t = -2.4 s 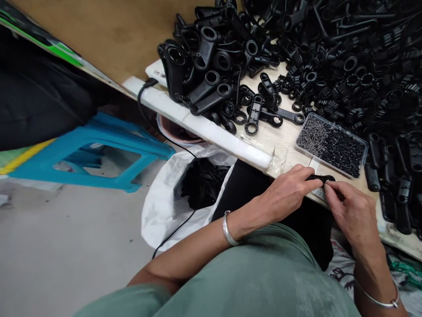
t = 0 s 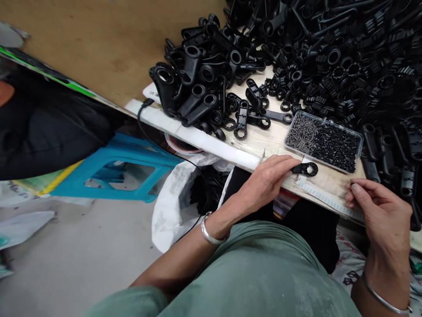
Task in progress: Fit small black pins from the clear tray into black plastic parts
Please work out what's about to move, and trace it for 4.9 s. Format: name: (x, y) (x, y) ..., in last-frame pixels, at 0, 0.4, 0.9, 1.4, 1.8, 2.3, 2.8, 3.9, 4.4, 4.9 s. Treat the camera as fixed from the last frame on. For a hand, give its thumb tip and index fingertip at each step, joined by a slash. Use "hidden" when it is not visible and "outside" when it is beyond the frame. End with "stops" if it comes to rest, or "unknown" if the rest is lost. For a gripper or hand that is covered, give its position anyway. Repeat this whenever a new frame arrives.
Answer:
black plastic link with ring end: (302, 169) (304, 165) (312, 166) (317, 172) (314, 171) (312, 170) (312, 170) (312, 170) (311, 171) (317, 185)
small black pin: hidden hidden hidden hidden (328, 184) (324, 182) (322, 184) (319, 183) (330, 184) (333, 187)
left hand: (288, 171)/(303, 166) (288, 169)/(303, 163) (298, 176)/(312, 168) (305, 182)/(317, 176) (311, 179)/(316, 171) (319, 183)/(321, 179) (320, 186)/(318, 170) (318, 187)/(318, 174) (305, 177)/(312, 169) (304, 182)/(312, 181)
right hand: (351, 185)/(351, 181) (351, 185)/(351, 181) (322, 182)/(320, 181) (319, 179)/(316, 180) (327, 184)/(328, 189) (326, 186)/(324, 183) (325, 189)/(325, 183) (319, 189)/(318, 184) (330, 187)/(329, 185) (336, 191)/(333, 193)

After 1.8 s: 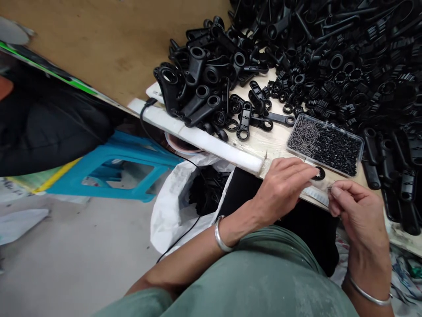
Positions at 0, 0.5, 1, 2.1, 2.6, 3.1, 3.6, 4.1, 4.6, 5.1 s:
black plastic link with ring end: (316, 173) (314, 173) (314, 173) (314, 173) (314, 174) (319, 188) (317, 187) stops
small black pin: (330, 187) (326, 185) (325, 187) (321, 186) (331, 186) (334, 190) (325, 189) (326, 189) hidden hidden
left hand: (313, 181)/(319, 174) (322, 186)/(324, 182) (322, 188)/(320, 173) (320, 189)/(320, 177) (307, 179)/(314, 171) (306, 184)/(314, 184) (311, 187)/(317, 181) stops
right hand: (329, 187)/(330, 192) (328, 188)/(326, 186) (327, 192)/(327, 186) (321, 191)/(320, 187) (332, 189)/(331, 188) (337, 193)/(335, 196) (327, 195)/(325, 195) (325, 193)/(323, 195) stops

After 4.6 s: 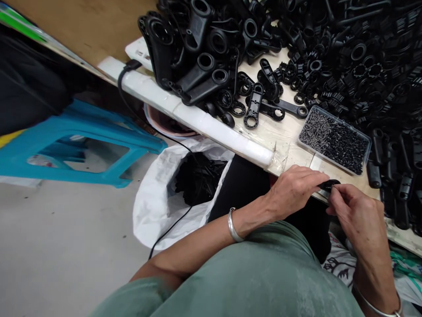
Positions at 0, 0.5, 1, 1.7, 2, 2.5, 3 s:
black plastic link with ring end: (326, 185) (327, 183) (326, 183) (340, 188) (344, 192) (342, 204) (376, 210)
left hand: (322, 183)/(328, 183) (323, 184)/(327, 181) (323, 185)/(326, 182) (333, 193)/(337, 190) (339, 201)/(342, 197) (342, 212)/(349, 208) (368, 225)/(383, 214)
right hand: (332, 190)/(328, 193) (329, 190)/(326, 195) (331, 190)/(331, 200) (344, 192)/(350, 179) (342, 191)/(349, 180) (351, 203)/(346, 187) (372, 209)/(377, 189)

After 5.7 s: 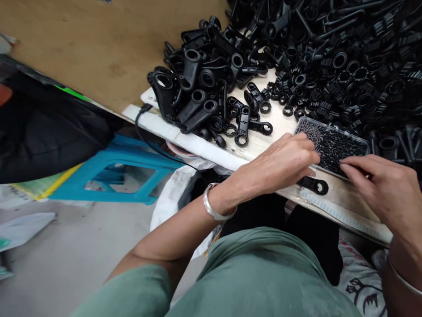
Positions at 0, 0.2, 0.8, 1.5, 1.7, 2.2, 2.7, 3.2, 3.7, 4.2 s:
left hand: (313, 171)/(307, 172) (300, 186)/(301, 186) (298, 187)/(305, 186) (300, 190)/(302, 188) (301, 191)/(303, 188) (301, 191)/(303, 188) (299, 188)/(301, 192) (302, 189)/(303, 189) (312, 189)/(310, 185) (317, 141)/(313, 150)
right hand: (340, 169)/(335, 167) (332, 194)/(325, 189) (326, 195)/(320, 197) (334, 195)/(327, 191) (344, 201)/(340, 195) (326, 194)/(317, 191) (324, 193)/(318, 191) (329, 190)/(324, 187) (361, 185)/(357, 177) (337, 154)/(333, 150)

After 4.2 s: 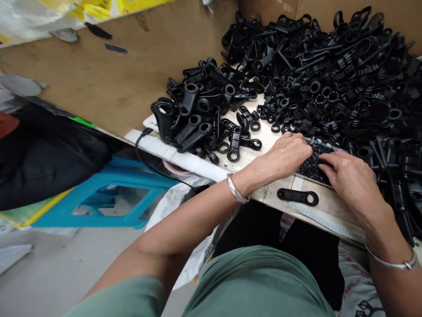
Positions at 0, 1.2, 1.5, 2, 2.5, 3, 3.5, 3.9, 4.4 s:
left hand: (303, 153)/(300, 162) (294, 153)/(296, 161) (305, 154)/(307, 165) (315, 157)/(317, 167) (319, 159)/(316, 164) (322, 156)/(322, 161) (291, 155)/(293, 160) (288, 159)/(288, 169) (289, 156)/(291, 167)
right hand: (322, 164)/(319, 161) (338, 174)/(334, 170) (340, 176)/(336, 172) (346, 184)/(340, 180) (344, 187)/(340, 183) (344, 185)/(340, 179) (348, 189)/(344, 183) (344, 189)/(340, 184) (342, 190)/(339, 184)

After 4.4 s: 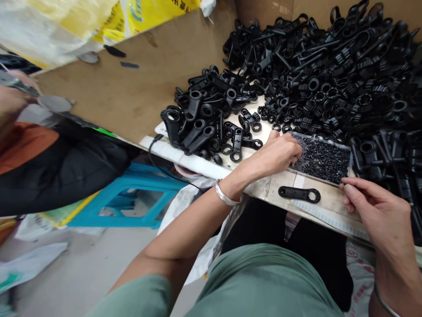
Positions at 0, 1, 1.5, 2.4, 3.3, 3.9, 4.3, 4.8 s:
black plastic link with ring end: (299, 194) (299, 194) (299, 194) (299, 194) (303, 197) (310, 203) (307, 203) (305, 203)
small black pin: hidden (322, 180) (325, 182) (323, 188) (325, 200) (318, 203) (317, 203) hidden
left hand: (290, 154)/(292, 165) (312, 176)/(311, 169) (321, 185)/(323, 182) (319, 188)/(325, 189) (297, 201)/(298, 197) (308, 208)/(307, 206) (306, 208)/(307, 209) (305, 206)/(308, 211)
right hand: (344, 186)/(341, 180) (323, 183)/(324, 176) (324, 187)/(328, 183) (326, 191)/(322, 193) (330, 202)/(327, 205) (322, 209)/(319, 210) (318, 208)/(318, 210) (320, 207)/(322, 211)

